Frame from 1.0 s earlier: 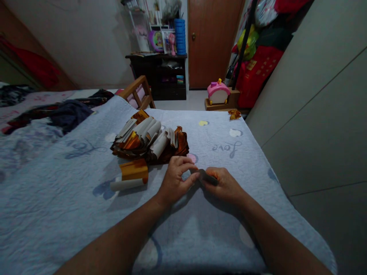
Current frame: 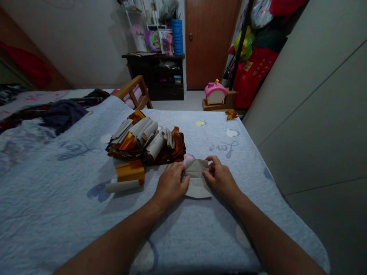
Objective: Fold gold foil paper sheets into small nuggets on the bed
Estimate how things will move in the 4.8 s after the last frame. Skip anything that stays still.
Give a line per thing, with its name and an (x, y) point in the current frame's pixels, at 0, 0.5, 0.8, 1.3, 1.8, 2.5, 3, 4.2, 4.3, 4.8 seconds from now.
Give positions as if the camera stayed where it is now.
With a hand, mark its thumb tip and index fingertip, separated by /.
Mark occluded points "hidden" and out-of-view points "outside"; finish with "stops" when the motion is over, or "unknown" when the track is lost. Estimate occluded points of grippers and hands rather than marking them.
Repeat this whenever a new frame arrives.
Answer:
left hand: (187, 176)/(188, 172) (192, 179)/(195, 183) (190, 180)/(196, 181) (183, 195)/(194, 188) (189, 182)/(190, 183) (188, 179)/(190, 181) (190, 178)/(193, 179) (194, 185)/(196, 183) (193, 184)/(195, 183) (189, 183)/(191, 183)
right hand: (205, 172)/(204, 162) (209, 172)/(206, 170) (214, 178)/(204, 179) (213, 196)/(207, 186) (206, 182)/(203, 186) (208, 179)/(208, 182) (211, 179)/(209, 176) (198, 183)/(196, 187) (200, 182)/(197, 188) (209, 190)/(202, 185)

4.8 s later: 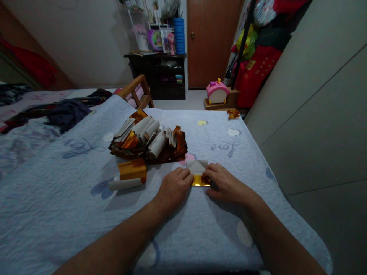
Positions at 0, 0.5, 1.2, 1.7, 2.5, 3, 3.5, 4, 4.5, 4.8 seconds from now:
gold foil paper sheet with white back: (199, 174) (197, 172) (198, 171) (198, 171) (198, 171) (199, 171) (198, 170) (199, 166) (202, 178) (202, 185)
left hand: (190, 182)/(193, 182) (196, 184)/(195, 183) (192, 180)/(196, 180) (193, 182)/(197, 183) (197, 181)/(196, 180) (195, 181)/(197, 179) (195, 181)/(196, 166) (197, 176)/(185, 151) (194, 174)/(192, 157) (195, 181)/(197, 163)
right hand: (211, 189)/(203, 184) (205, 180)/(201, 185) (202, 183)/(195, 183) (203, 178)/(203, 181) (202, 179)/(204, 176) (210, 178)/(203, 161) (204, 178)/(201, 170) (201, 175)/(200, 169) (208, 167)/(206, 161) (203, 171)/(201, 170)

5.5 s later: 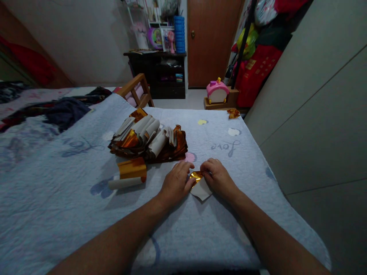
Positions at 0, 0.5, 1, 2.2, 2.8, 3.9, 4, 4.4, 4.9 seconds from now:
left hand: (193, 177)/(194, 170) (197, 178)/(197, 177) (196, 181)/(196, 179) (196, 184)/(202, 182) (197, 185)/(203, 183) (196, 188)/(202, 183) (196, 189)/(202, 183) (196, 186)/(202, 183) (195, 186)/(194, 185)
right hand: (204, 172)/(200, 174) (208, 176)/(197, 176) (213, 177)/(200, 177) (199, 188)/(197, 192) (201, 184)/(200, 187) (202, 182)/(203, 186) stops

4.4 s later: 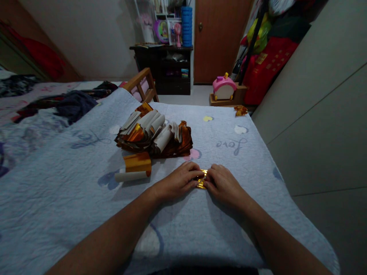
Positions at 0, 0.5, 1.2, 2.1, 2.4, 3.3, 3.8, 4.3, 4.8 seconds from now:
left hand: (200, 183)/(206, 180) (200, 182)/(198, 181) (203, 188)/(199, 184) stops
right hand: (206, 180)/(209, 185) (206, 181)/(208, 185) (206, 180)/(208, 183) (205, 184)/(208, 184) (206, 183)/(209, 186) (206, 181)/(210, 186) (203, 183)/(208, 182) (212, 185)/(216, 180) (213, 174)/(207, 168)

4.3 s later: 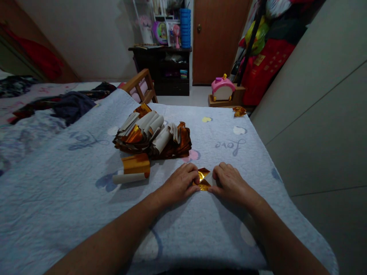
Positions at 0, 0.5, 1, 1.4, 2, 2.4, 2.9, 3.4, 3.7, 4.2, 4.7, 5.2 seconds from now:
left hand: (199, 188)/(198, 185) (199, 188)/(199, 185) (197, 183)/(198, 182) (196, 179)/(198, 181) (200, 189)/(205, 181) (200, 186)/(204, 181) (201, 185)/(203, 183) (203, 188)/(204, 186) (203, 184)/(205, 186) (206, 182)/(205, 184) (206, 191)/(202, 191) (205, 187)/(200, 189)
right hand: (211, 186)/(215, 181) (212, 175)/(206, 169) (210, 174)/(205, 176) (210, 183)/(203, 181) (218, 193)/(204, 185) (215, 193)/(198, 182) (211, 189)/(201, 183) (206, 183)/(200, 184) (206, 181)/(204, 183) stops

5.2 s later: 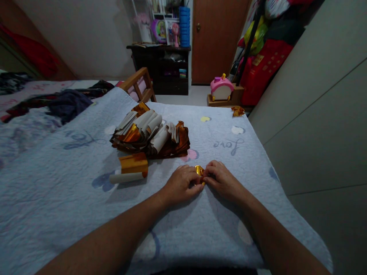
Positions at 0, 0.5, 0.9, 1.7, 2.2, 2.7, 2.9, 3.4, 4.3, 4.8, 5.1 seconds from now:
right hand: (204, 178)/(204, 181) (205, 178)/(205, 181) (205, 178)/(205, 181) (204, 178)/(205, 180) (203, 178)/(205, 179) (203, 177)/(205, 179) (203, 178)/(204, 179) (217, 175)/(211, 174) (207, 175)/(205, 177) stops

